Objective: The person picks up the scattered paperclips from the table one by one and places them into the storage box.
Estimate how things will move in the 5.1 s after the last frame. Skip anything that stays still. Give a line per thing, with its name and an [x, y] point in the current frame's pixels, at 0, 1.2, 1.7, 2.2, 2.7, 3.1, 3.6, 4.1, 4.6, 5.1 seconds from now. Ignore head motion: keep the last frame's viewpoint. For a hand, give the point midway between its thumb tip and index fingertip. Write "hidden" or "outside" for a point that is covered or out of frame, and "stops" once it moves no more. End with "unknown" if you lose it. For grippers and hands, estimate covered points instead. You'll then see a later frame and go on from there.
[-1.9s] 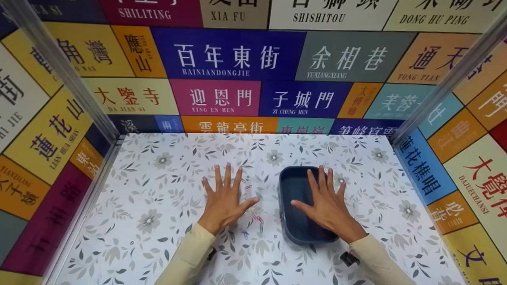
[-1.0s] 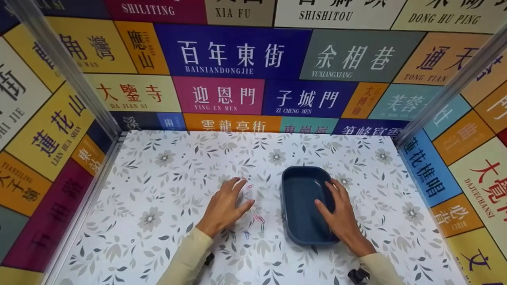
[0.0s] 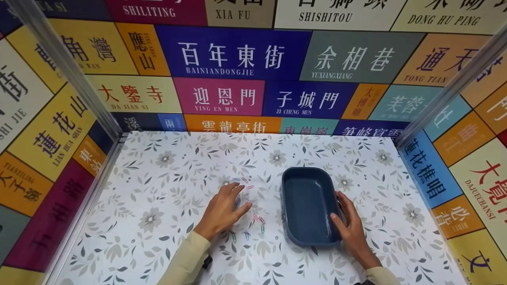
left hand: [252, 191] [246, 193] [247, 197] [248, 202] [243, 200] [242, 201] [241, 200] [241, 198] stops
right hand: [340, 198] [342, 208] stops

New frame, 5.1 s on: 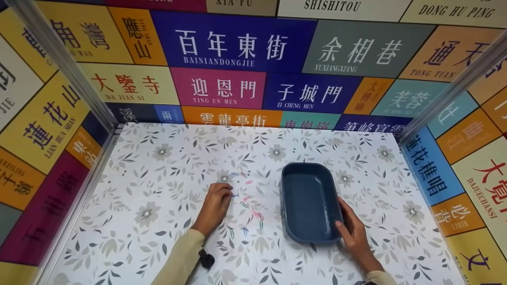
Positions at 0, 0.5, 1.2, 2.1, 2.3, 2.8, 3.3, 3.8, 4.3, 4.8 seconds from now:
blue paperclip: [235, 196] [236, 194] [243, 192] [252, 191] [254, 191] [258, 191] [265, 191] [278, 191] [292, 195] [308, 204]
left hand: [236, 192] [238, 191] [245, 190] [253, 190] [255, 189] [259, 189] [266, 189] [279, 187] [293, 192] [308, 201]

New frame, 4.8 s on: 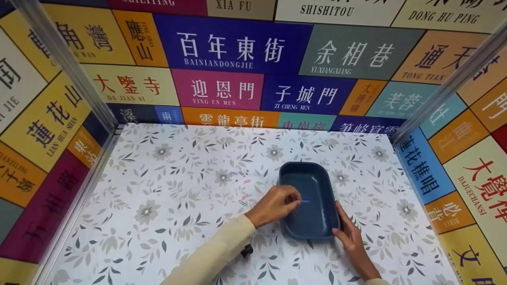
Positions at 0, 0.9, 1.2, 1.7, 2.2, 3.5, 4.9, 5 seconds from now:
blue paperclip: [305, 201] [318, 213] [322, 220] hidden hidden [320, 231] stops
left hand: [305, 198] [319, 209] [322, 215] [324, 224] [323, 226] [318, 211] [273, 206] [270, 207]

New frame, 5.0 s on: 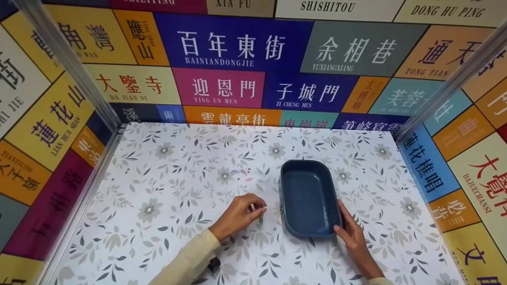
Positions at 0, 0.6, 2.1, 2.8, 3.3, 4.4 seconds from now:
left hand: [271, 205] [260, 204] [247, 197] stops

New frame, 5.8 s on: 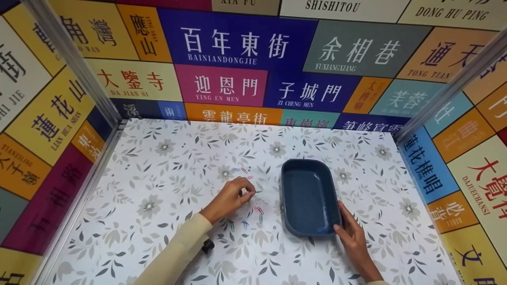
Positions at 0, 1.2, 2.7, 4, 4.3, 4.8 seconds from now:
green paperclip: [257, 192] [294, 208] hidden hidden hidden hidden
left hand: [259, 190] [295, 204] [316, 211] [320, 214] [321, 205] [313, 196]

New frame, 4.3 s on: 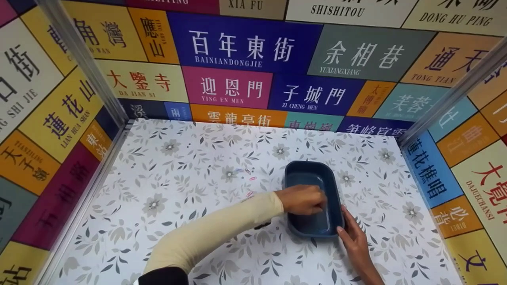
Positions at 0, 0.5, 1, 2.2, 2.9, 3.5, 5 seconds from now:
left hand: [324, 207] [316, 198] [302, 191] [271, 188] [263, 186] [258, 182] [254, 191]

